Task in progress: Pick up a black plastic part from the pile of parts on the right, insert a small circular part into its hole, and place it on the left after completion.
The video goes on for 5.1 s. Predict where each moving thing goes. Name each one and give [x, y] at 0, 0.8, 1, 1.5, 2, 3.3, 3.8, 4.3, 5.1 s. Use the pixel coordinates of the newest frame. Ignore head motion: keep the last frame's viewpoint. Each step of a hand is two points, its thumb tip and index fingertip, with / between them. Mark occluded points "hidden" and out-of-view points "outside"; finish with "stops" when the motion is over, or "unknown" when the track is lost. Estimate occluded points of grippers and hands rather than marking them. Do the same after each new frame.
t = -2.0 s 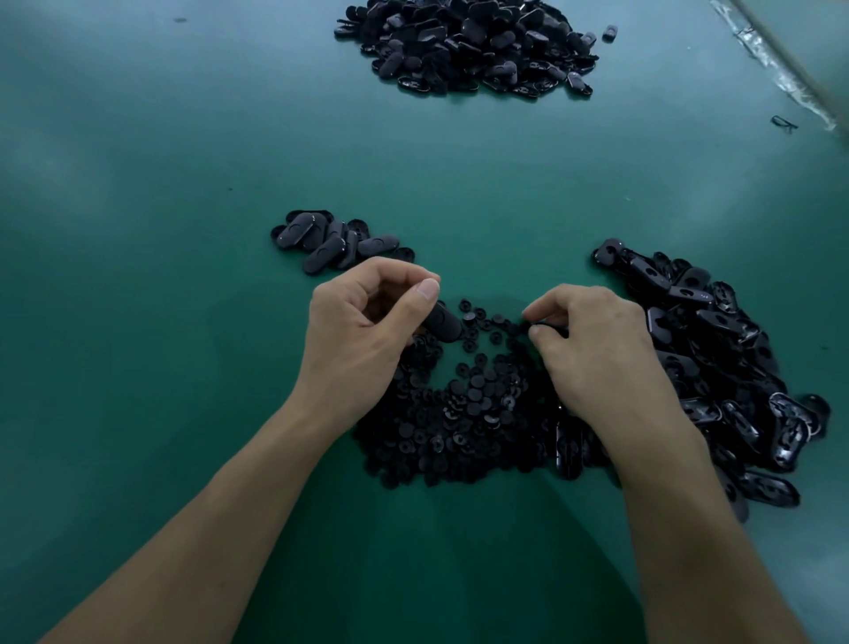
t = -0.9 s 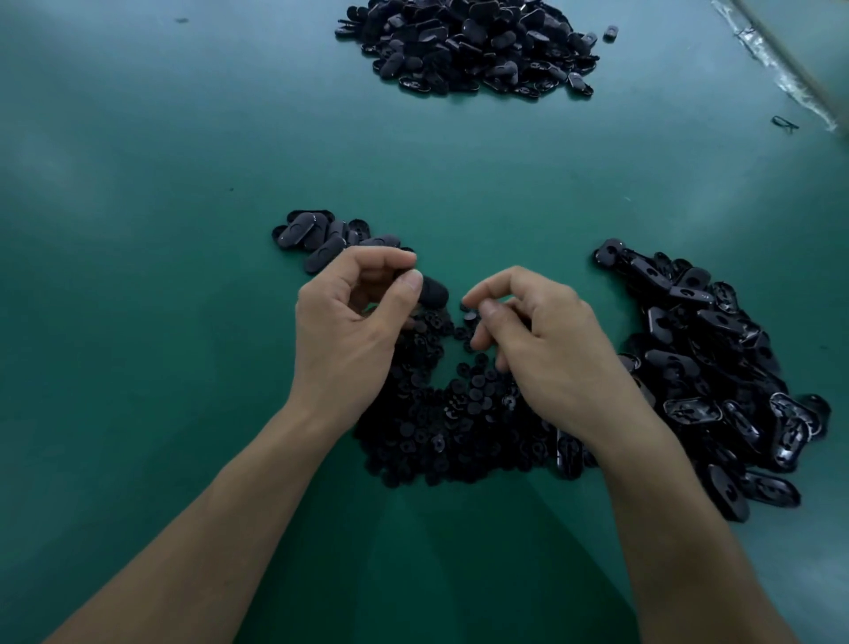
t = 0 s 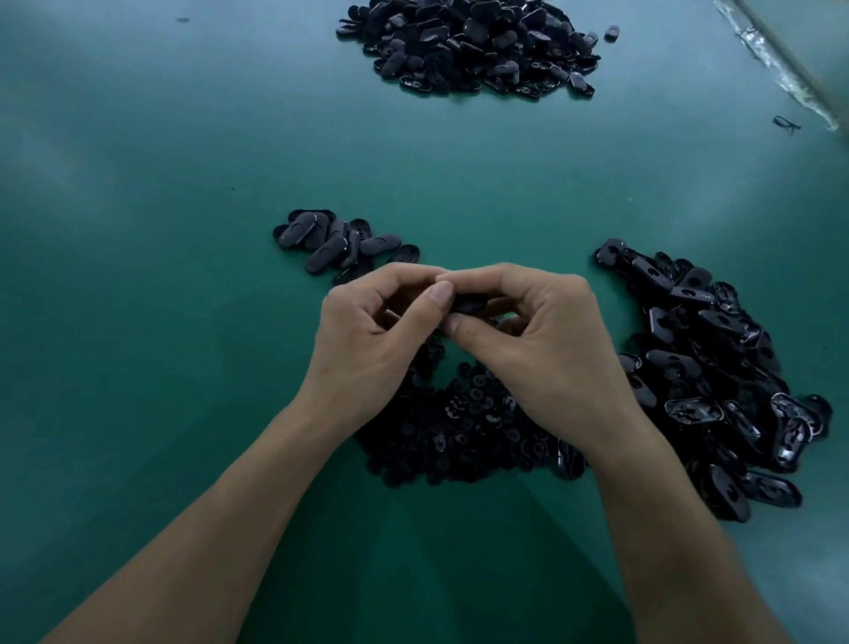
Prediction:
black oval plastic part: [463, 303] [437, 281] [437, 281] [435, 281] [442, 286] [457, 298] [449, 290] [442, 283] [438, 286]
small black round insert: hidden hidden hidden hidden hidden hidden hidden [496, 271] [467, 278]
left hand: [444, 284]/[455, 274] [425, 273]/[430, 264] [422, 270]/[432, 263] [415, 266]/[426, 261] [427, 278]/[429, 261] [443, 291]/[445, 279] [433, 285]/[440, 271] [420, 276]/[431, 262] [451, 288]/[452, 284]
right hand: [446, 317]/[434, 283] [419, 342]/[417, 336] [425, 344]/[420, 341] [478, 290]/[479, 287] [461, 296]/[459, 267] [470, 290]/[468, 281] [491, 282]/[480, 278] [493, 271]/[498, 262] [466, 276]/[470, 267]

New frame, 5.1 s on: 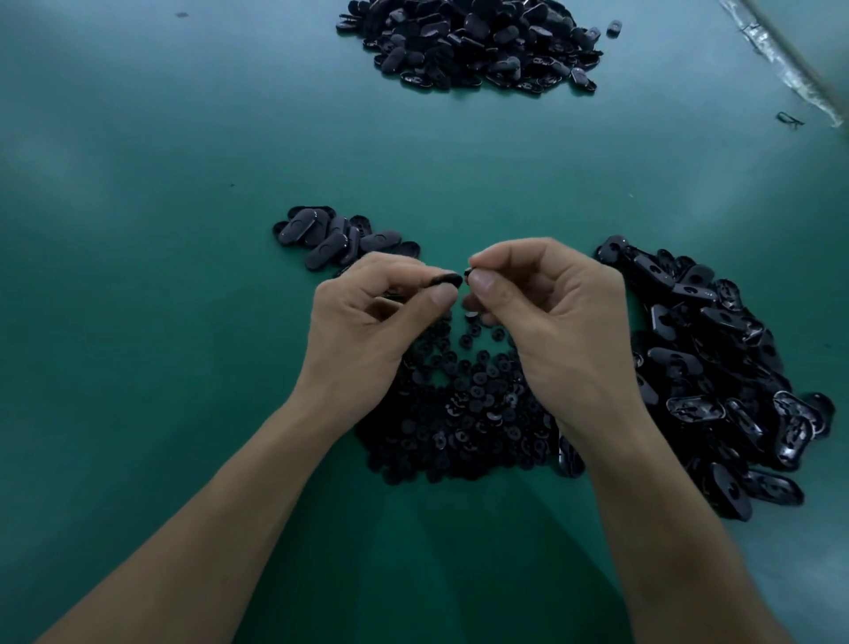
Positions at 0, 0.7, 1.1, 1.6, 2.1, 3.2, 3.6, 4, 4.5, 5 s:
black oval plastic part: [439, 283] [421, 290] [445, 295] [449, 292] [444, 293] [436, 289] [443, 295] [452, 296] [452, 298] [446, 301]
small black round insert: [468, 275] [444, 295] [453, 289] hidden hidden hidden hidden hidden hidden hidden
left hand: [452, 285]/[453, 281] [432, 284]/[422, 254] [443, 292]/[445, 269] [456, 304]/[451, 283] [446, 299]/[441, 284] [447, 301]/[430, 287] [452, 305]/[439, 282] [453, 306]/[452, 274] [451, 307]/[442, 277] [452, 311]/[434, 274]
right hand: [467, 273]/[471, 264] [443, 296]/[445, 295] [454, 293]/[454, 290] [462, 296]/[456, 292] [458, 295]/[451, 293] [461, 301]/[437, 293] [458, 300]/[452, 281] [461, 304]/[458, 289] [461, 307]/[460, 304] [459, 306]/[451, 300]

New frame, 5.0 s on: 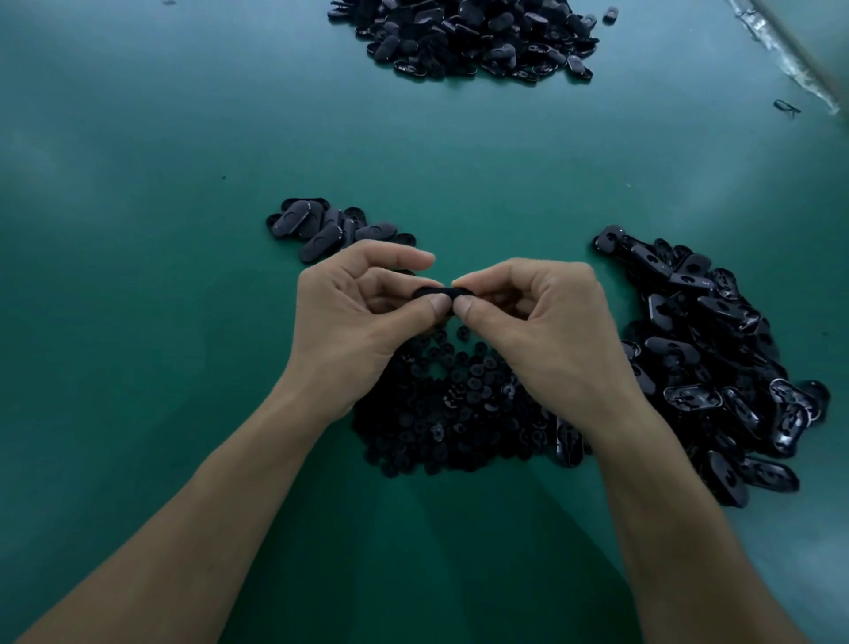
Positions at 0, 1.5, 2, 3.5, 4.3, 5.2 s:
black oval plastic part: [443, 292] [355, 258] hidden [346, 236] stops
black oval plastic part: hidden hidden hidden [470, 311] [433, 269] [455, 285]
left hand: [449, 302]/[431, 265] [382, 254]/[349, 212] [393, 263]/[366, 217] [452, 285]/[445, 240] [427, 263]/[410, 261] [446, 279]/[446, 262]
right hand: [456, 297]/[448, 291] [552, 295]/[548, 286] [551, 296]/[571, 266] [463, 280]/[449, 252] [449, 288]/[451, 279] [459, 280]/[454, 264]

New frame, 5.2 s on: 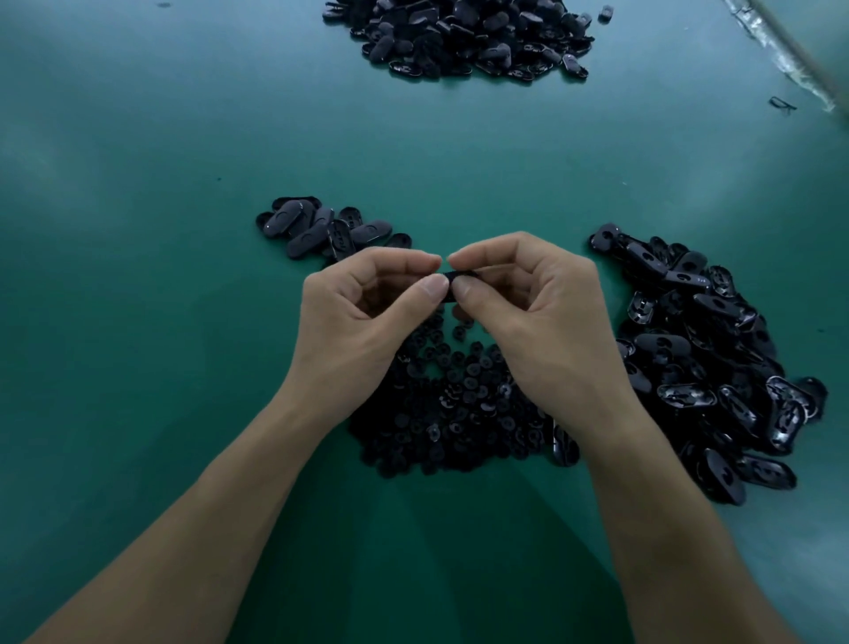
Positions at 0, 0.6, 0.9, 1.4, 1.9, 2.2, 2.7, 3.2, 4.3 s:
black oval plastic part: [450, 285] [439, 271] [435, 267] [438, 278] [437, 278] [431, 280] [429, 283] [435, 286] [426, 290]
small black round insert: hidden [458, 316] [460, 312] [467, 282] [455, 275] [449, 278] [446, 283] hidden hidden
left hand: [441, 280]/[441, 263] [424, 271]/[428, 248] [427, 275]/[425, 252] [429, 280]/[434, 239] [441, 273]/[437, 281] [440, 280]/[438, 255] [431, 274]/[417, 270] [443, 295]/[433, 277] [445, 299]/[427, 283]
right hand: [454, 280]/[448, 265] [465, 311]/[457, 306] [461, 303]/[463, 310] [461, 281]/[461, 281] [454, 279]/[451, 281] [450, 285]/[435, 268] [446, 284]/[444, 285] [451, 288]/[444, 285] [456, 295]/[431, 277]

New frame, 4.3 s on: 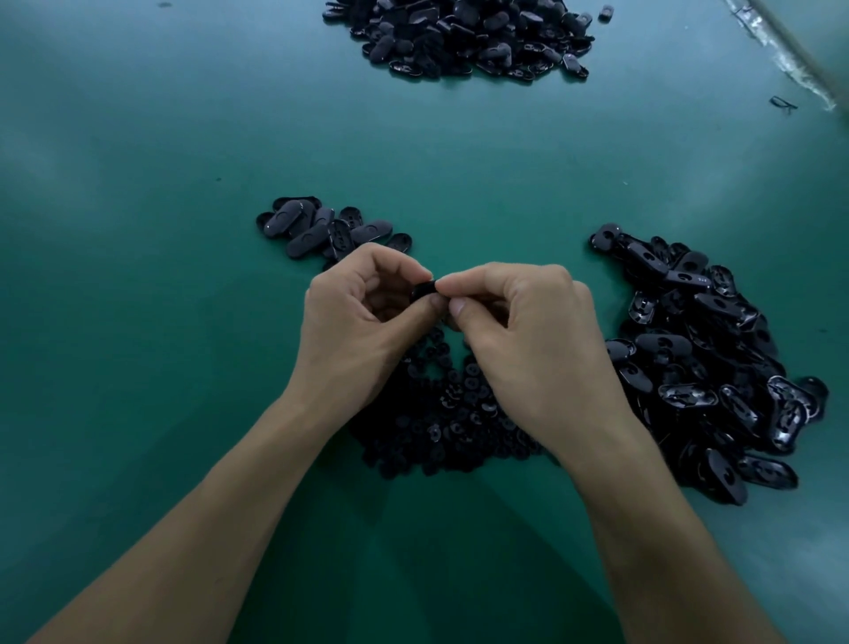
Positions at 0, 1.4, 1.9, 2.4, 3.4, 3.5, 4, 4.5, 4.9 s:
black oval plastic part: [427, 289] [446, 288] [442, 294] [442, 295] [342, 227] stops
left hand: [446, 299]/[428, 283] [450, 301]/[436, 271] [449, 304]/[433, 278] [450, 306]/[437, 283] [358, 243]/[323, 213] [359, 246]/[317, 214] [395, 261]/[404, 250] [406, 269]/[416, 256] [409, 268]/[418, 257]
right hand: [458, 295]/[433, 277] [456, 297]/[450, 290] [455, 302]/[446, 289] [454, 302]/[445, 291] [552, 319]/[523, 293] [560, 338]/[528, 307] [537, 354]/[538, 335] [550, 319]/[547, 324] [548, 319]/[545, 322]

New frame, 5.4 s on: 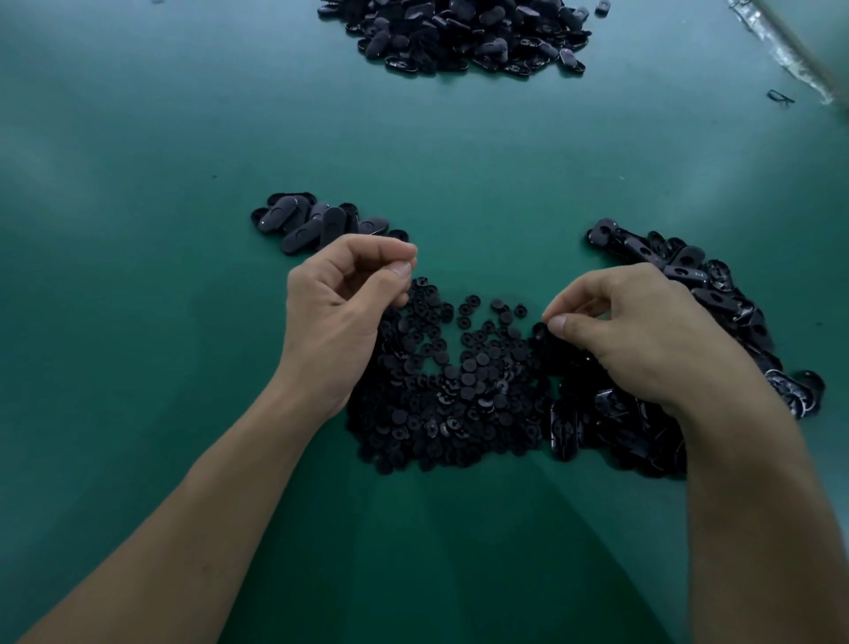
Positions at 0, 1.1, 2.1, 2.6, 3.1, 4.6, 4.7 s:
black oval plastic part: [549, 343] [455, 300] [430, 278] [431, 278] stops
small black round insert: hidden hidden [462, 315] [471, 260] [467, 267] hidden hidden
left hand: [405, 264]/[415, 253] [446, 290]/[447, 277] [419, 268]/[420, 256] [418, 271]/[423, 256] [427, 277]/[429, 258] stops
right hand: [546, 316]/[546, 326] [457, 290]/[465, 296] [466, 309]/[464, 312] [470, 261]/[470, 256] [469, 262]/[468, 266] [442, 297]/[435, 291] [443, 298]/[436, 289]

